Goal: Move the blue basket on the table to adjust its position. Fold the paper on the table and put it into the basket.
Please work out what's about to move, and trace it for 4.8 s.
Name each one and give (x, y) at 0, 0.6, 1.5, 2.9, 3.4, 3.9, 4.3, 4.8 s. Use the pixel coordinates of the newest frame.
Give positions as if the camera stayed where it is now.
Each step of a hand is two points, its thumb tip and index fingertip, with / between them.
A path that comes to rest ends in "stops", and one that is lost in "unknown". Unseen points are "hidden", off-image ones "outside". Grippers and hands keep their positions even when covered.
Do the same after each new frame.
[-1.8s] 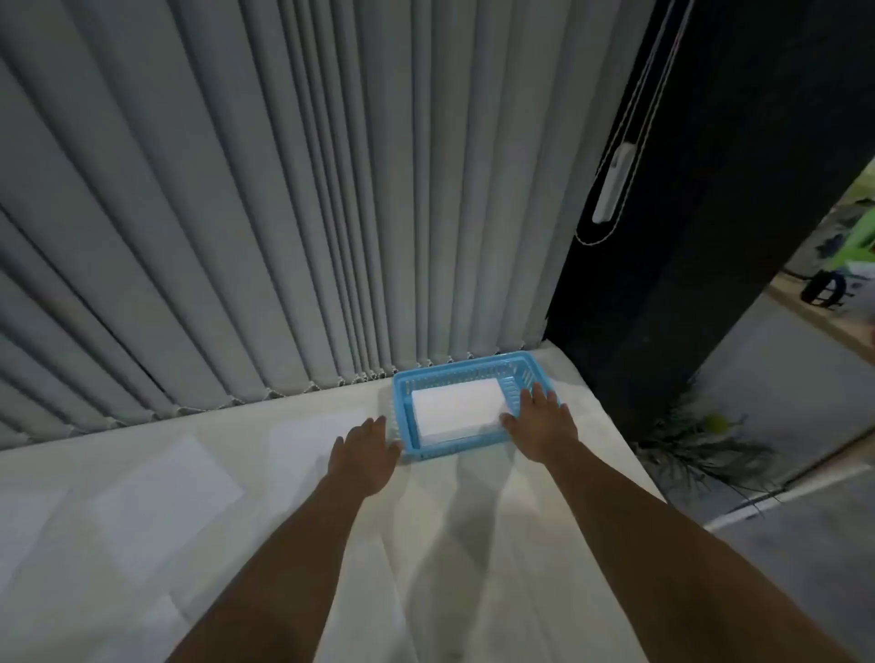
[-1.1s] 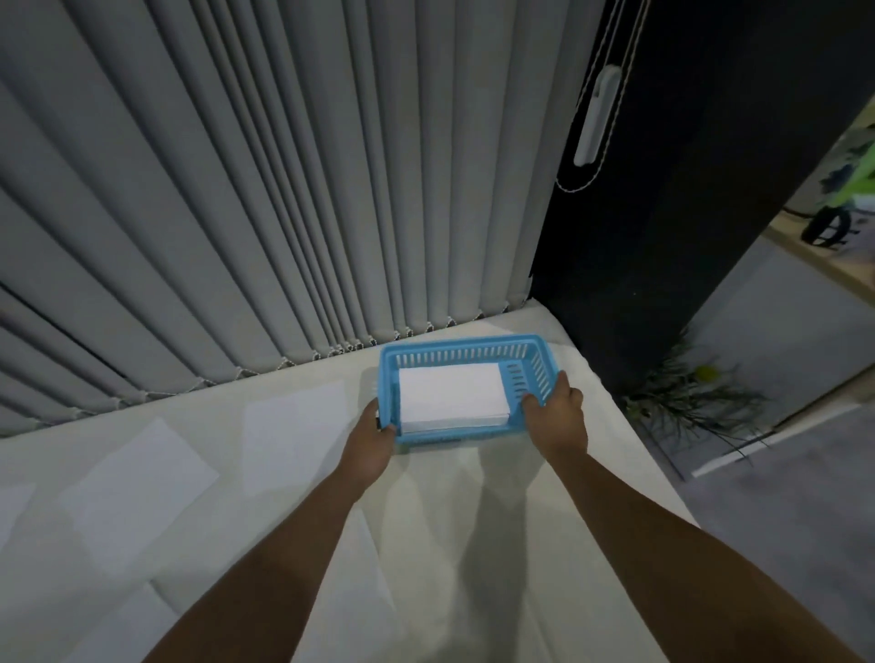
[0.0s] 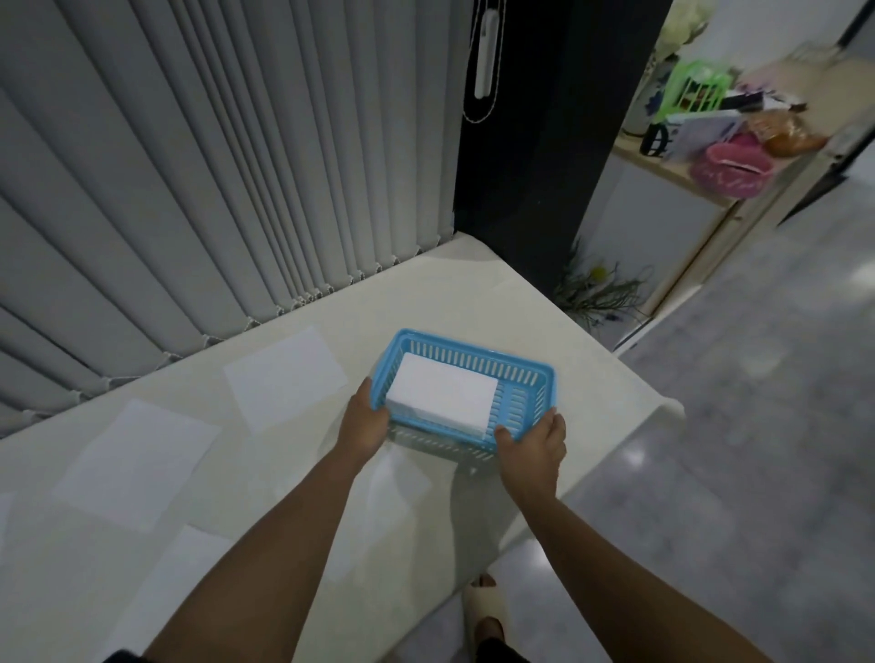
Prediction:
white paper sheet: (364, 502) (364, 502) (363, 502) (341, 521) (364, 526) (323, 431) (285, 432) (362, 398)
left hand: (382, 409)/(389, 382) (291, 499)/(285, 489) (361, 447)/(353, 418) (278, 505)/(305, 490) (333, 499)/(334, 486) (301, 442)/(296, 431) (284, 444)/(277, 418) (306, 399)/(314, 400)
right hand: (501, 426)/(554, 410) (417, 434)/(411, 403) (409, 466)/(416, 453) (363, 525)/(364, 508) (388, 531)/(381, 490) (353, 481)/(363, 486) (307, 445)/(312, 452) (402, 406)/(405, 426)

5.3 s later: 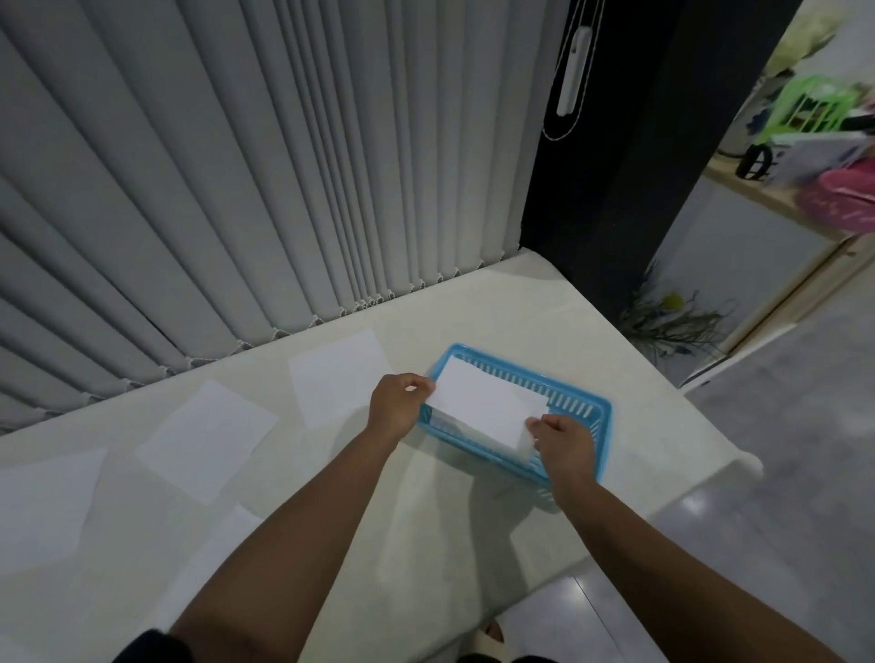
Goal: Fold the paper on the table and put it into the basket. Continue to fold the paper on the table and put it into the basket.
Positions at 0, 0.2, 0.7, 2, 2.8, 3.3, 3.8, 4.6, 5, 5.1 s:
left hand: (430, 381)/(434, 387) (426, 384)/(434, 385) (423, 406)/(439, 388) (474, 416)/(464, 379) (341, 391)/(339, 372) (351, 351)/(383, 331) (355, 338)/(357, 337) (298, 349)/(324, 343) (344, 356)/(349, 347) (340, 354)/(343, 352)
right hand: (531, 418)/(530, 428) (542, 423)/(538, 435) (538, 418)/(535, 429) (495, 430)/(514, 397) (404, 374)/(407, 369) (379, 371)/(398, 369) (381, 363)/(388, 357) (359, 383)/(362, 379) (371, 391)/(380, 370) (375, 387)/(384, 368)

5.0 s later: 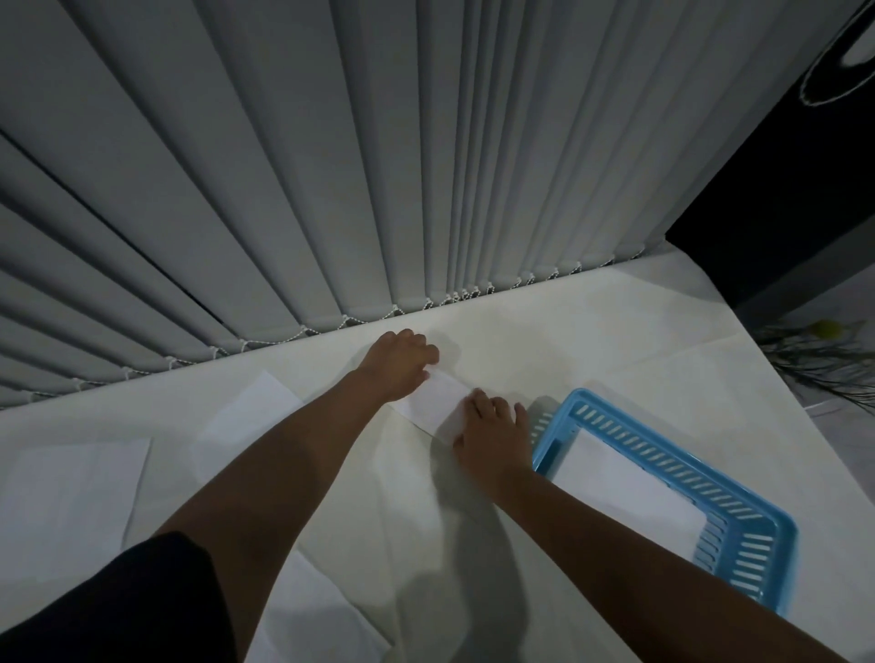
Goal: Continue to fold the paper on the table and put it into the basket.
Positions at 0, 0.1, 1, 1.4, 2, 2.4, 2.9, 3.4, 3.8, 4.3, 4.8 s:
blue plastic basket: (662, 500) (662, 500) (662, 500) (662, 500) (662, 500) (662, 500) (662, 500) (662, 500) (662, 500) (652, 511) (541, 512)
white paper sheet: (437, 405) (438, 405) (468, 417) (534, 457) (646, 480) (643, 514) (635, 507) (417, 545) stops
left hand: (427, 369)/(433, 354) (423, 367)/(426, 361) (467, 420)/(456, 418) (494, 438)/(497, 435) (554, 457)/(551, 447) (540, 460)/(550, 457) (530, 456)/(553, 438) (552, 460)/(563, 424) (593, 502)/(584, 444) (545, 475)/(528, 449) (421, 494)/(412, 473)
right hand: (461, 427)/(471, 395) (465, 423)/(476, 395) (496, 453)/(498, 470) (565, 489)/(584, 514) (698, 509)/(700, 544) (694, 543)/(705, 582) (696, 548)/(689, 569) (707, 544)/(726, 528) (654, 555)/(672, 500) (723, 566)/(784, 558) (609, 554)/(649, 522)

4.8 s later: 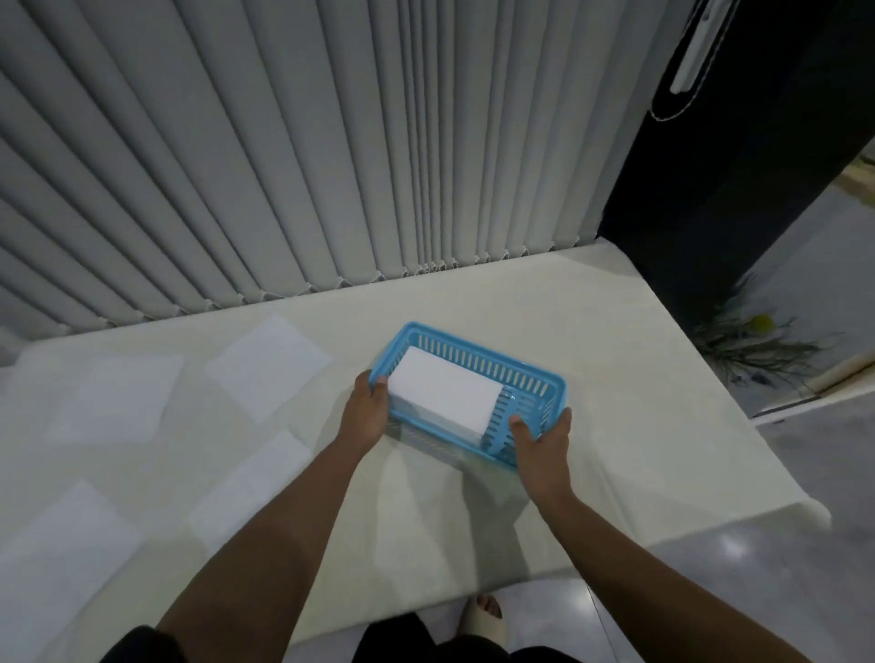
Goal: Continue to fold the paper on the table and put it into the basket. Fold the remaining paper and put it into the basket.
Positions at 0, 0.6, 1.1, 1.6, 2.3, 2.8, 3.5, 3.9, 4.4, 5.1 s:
blue plastic basket: (468, 395) (402, 415) (409, 418) stops
white paper sheet: (257, 495) (257, 495) (257, 495) (288, 522) (239, 527) (255, 541) (235, 449) (225, 460) (307, 377) (379, 410)
left hand: (379, 377)/(377, 372) (310, 396)/(311, 386) (270, 455)/(283, 428) (269, 469)/(289, 444) (166, 524)/(204, 497) (236, 511)/(247, 477) (194, 480)/(192, 472) (199, 466)/(206, 474) (268, 376)/(257, 398) (300, 385)/(318, 371)
right hand: (512, 417)/(552, 409) (426, 449)/(498, 438) (322, 498)/(331, 471) (321, 493)/(333, 477) (241, 549)/(256, 552) (250, 579)/(271, 525) (248, 506)/(278, 496) (244, 474)/(244, 497) (347, 405)/(347, 424) (417, 433)/(417, 449)

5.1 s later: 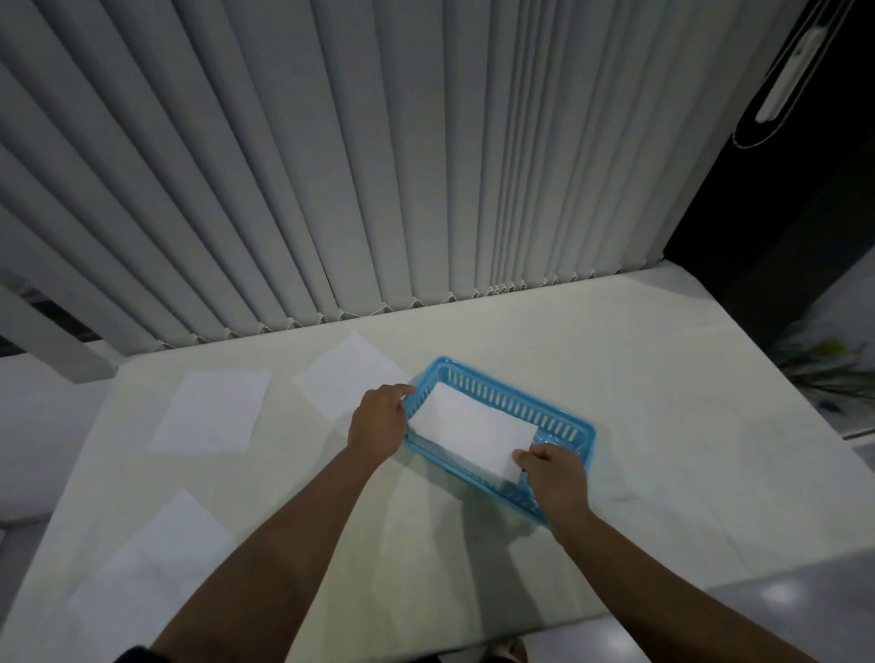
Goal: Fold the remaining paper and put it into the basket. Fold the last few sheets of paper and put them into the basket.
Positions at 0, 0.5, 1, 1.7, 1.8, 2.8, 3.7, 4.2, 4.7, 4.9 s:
left hand: (395, 401)/(409, 388) (399, 406)/(422, 397) (408, 406)/(422, 394) (403, 410)/(416, 406) (403, 411)/(416, 407) (443, 423)/(438, 383) (317, 375)/(308, 360) (305, 373)/(312, 373) (340, 400)/(341, 391) (333, 381)/(336, 377)
right hand: (516, 452)/(518, 467) (507, 447)/(509, 461) (505, 445)/(505, 461) (506, 453)/(505, 465) (505, 450)/(506, 463) (478, 448)/(502, 416) (351, 355)/(351, 341) (349, 346)/(344, 342) (390, 366)/(382, 374) (387, 372)/(374, 363)

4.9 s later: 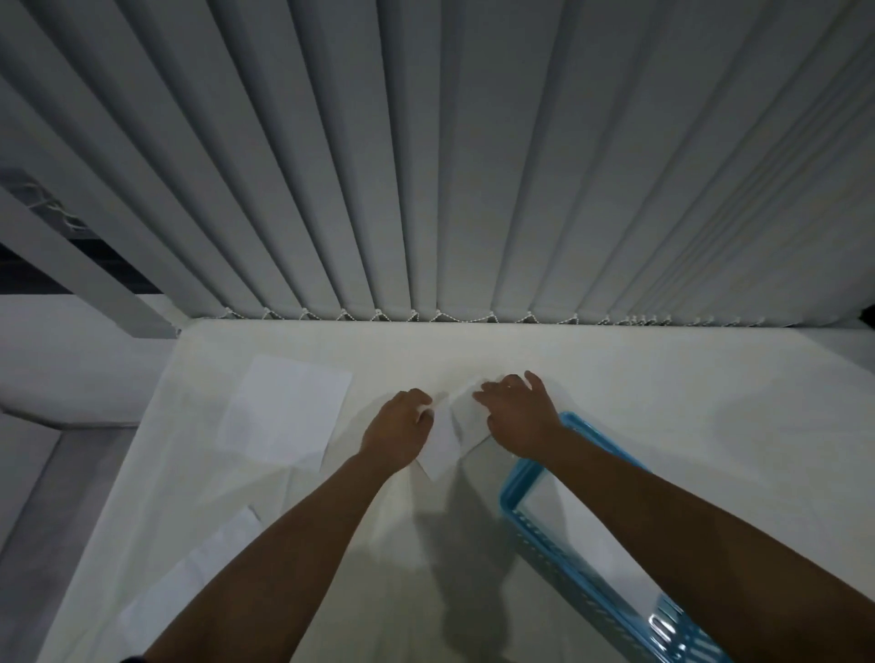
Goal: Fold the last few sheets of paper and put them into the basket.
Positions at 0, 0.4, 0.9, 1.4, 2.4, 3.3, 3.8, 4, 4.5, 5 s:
blue plastic basket: (636, 558) (636, 558) (636, 558) (636, 558) (636, 558) (636, 558) (636, 558) (636, 558) (634, 545) (557, 532)
white paper sheet: (455, 431) (461, 426) (453, 404) (553, 453) (612, 539) (599, 526) stops
left hand: (427, 410)/(428, 402) (450, 404)/(437, 389) (457, 399)/(448, 397) (548, 461)/(545, 446) (516, 471)/(529, 461) (514, 479)/(537, 463) (585, 524)/(578, 461) (563, 524)/(559, 456) (544, 472)/(536, 471) (446, 465)/(448, 461)
right hand: (492, 411)/(474, 392) (496, 418)/(486, 394) (514, 411)/(512, 398) (580, 484)/(575, 484) (667, 592)/(684, 630) (650, 568)/(662, 606) (617, 573)/(650, 525) (633, 587)/(670, 537) (699, 597)/(739, 591) (638, 583)/(670, 567)

